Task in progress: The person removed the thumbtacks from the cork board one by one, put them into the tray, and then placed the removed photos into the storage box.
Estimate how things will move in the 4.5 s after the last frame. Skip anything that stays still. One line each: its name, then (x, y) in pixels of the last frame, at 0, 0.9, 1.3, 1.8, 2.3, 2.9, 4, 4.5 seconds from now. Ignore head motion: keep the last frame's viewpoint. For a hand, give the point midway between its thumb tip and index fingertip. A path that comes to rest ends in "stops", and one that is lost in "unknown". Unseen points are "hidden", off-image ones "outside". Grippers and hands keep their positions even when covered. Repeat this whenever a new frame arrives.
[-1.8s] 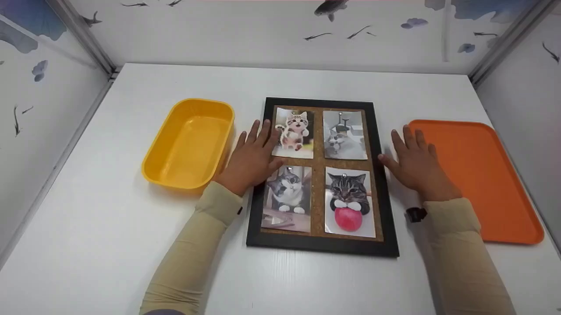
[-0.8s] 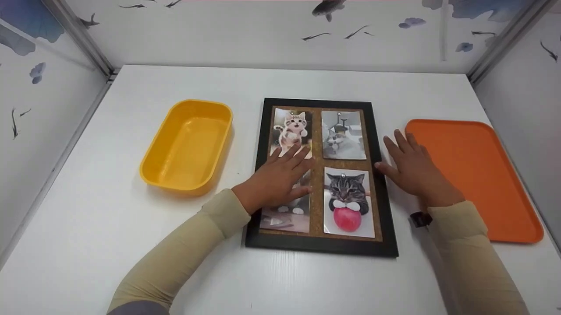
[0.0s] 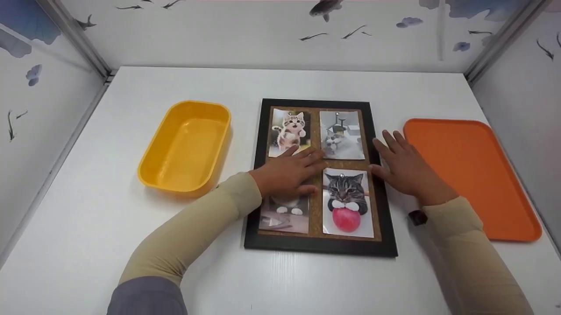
left hand: (328, 176) (338, 165) stops
right hand: (375, 155) (376, 143) (371, 142) (364, 132) (357, 128) (349, 124) (339, 118) (339, 118)

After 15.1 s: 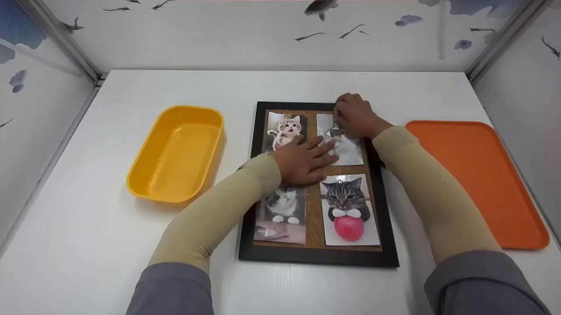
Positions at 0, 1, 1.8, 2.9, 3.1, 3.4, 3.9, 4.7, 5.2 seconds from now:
right hand: (341, 120) (340, 121) (339, 121) (349, 124) (353, 125) (357, 126) (374, 130) (416, 138) (435, 146)

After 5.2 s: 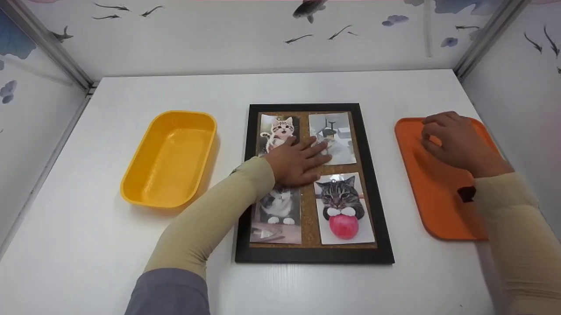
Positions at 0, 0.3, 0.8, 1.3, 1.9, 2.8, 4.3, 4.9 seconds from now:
right hand: (426, 142) (430, 153) (438, 160) (439, 165) (440, 166) (425, 159) (356, 129) (353, 133)

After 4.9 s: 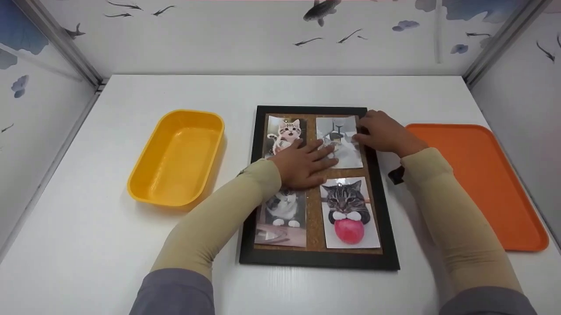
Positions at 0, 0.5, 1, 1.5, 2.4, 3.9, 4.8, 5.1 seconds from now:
right hand: (360, 138) (349, 130) (349, 121) (350, 129) stops

